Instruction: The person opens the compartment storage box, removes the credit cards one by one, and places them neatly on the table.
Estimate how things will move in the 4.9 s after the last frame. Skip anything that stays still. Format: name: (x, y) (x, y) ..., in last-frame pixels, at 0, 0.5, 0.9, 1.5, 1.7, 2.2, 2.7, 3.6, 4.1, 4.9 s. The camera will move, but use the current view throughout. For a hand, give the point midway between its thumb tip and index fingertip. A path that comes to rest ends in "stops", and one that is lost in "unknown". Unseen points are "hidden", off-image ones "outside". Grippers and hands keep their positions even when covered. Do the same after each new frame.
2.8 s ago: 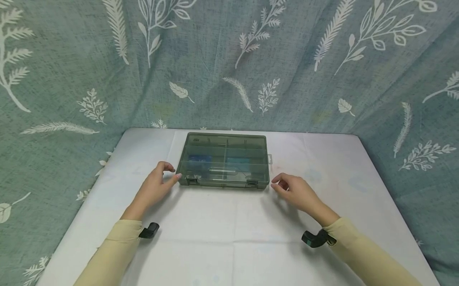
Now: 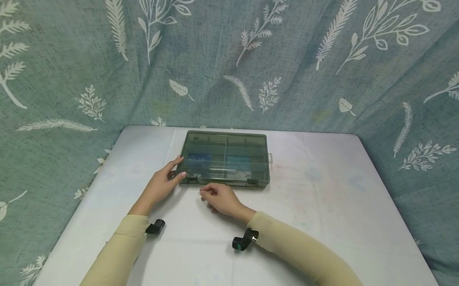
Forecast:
right hand: (192, 192) (186, 188) (183, 186) (180, 181) (179, 181) (179, 181) (179, 186) (183, 189) (192, 187) (215, 187)

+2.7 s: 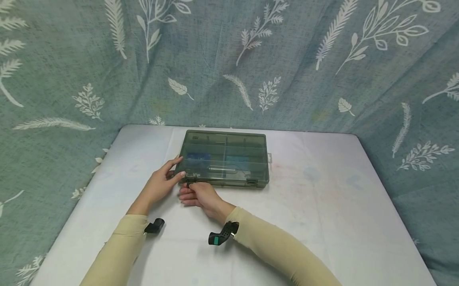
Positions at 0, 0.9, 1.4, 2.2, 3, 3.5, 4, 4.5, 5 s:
right hand: (178, 186) (182, 189) (191, 187) (214, 187) (232, 189) (238, 184) (238, 184) (238, 189) (238, 188)

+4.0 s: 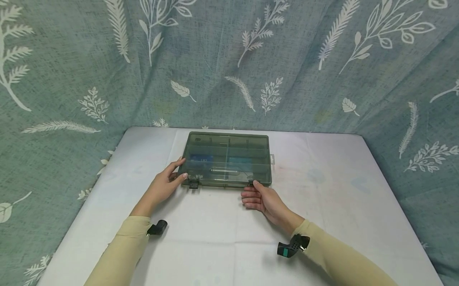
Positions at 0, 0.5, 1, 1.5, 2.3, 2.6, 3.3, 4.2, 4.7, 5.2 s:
right hand: (240, 185) (240, 190) (240, 190) (247, 191) (268, 182) (264, 175) (258, 175) stops

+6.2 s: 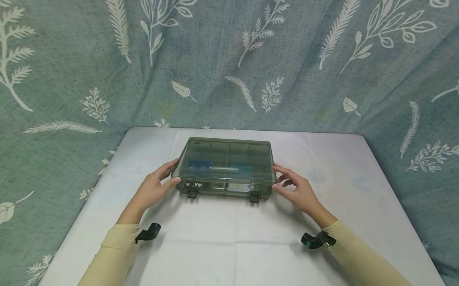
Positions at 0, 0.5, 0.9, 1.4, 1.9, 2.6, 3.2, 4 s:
translucent green compartment storage box: (225, 168) (225, 172) (225, 178) (224, 185) (224, 188) (223, 185) (224, 179) (224, 174)
left hand: (171, 168) (167, 166) (165, 164) (161, 159) (160, 155) (157, 143) (159, 130) (164, 120)
right hand: (264, 177) (266, 175) (270, 173) (272, 169) (273, 164) (272, 149) (272, 138) (269, 125)

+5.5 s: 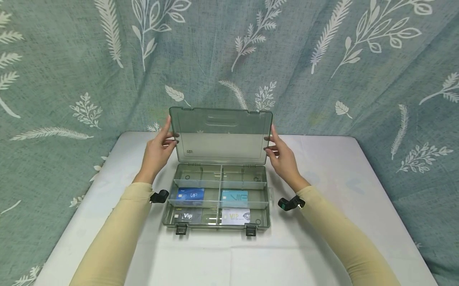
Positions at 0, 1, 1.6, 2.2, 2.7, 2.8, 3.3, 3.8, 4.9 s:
translucent green compartment storage box: (219, 172) (219, 175) (219, 177) (219, 181) (218, 184) stops
left hand: (165, 129) (167, 138) (169, 146) (171, 153) (172, 156) (172, 156) (172, 157) (171, 158) (167, 167)
right hand: (260, 137) (257, 149) (256, 154) (254, 160) (254, 163) (253, 163) (254, 163) (255, 164) (257, 167)

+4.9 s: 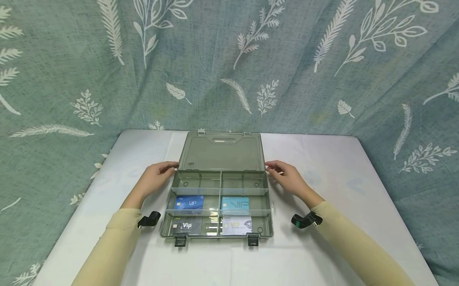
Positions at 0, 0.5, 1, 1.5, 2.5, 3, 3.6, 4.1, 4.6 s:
left hand: (168, 165) (167, 168) (167, 180) (171, 194) stops
right hand: (258, 166) (257, 170) (255, 178) (251, 185) (243, 196) (239, 197) (240, 196) (240, 195) (238, 191)

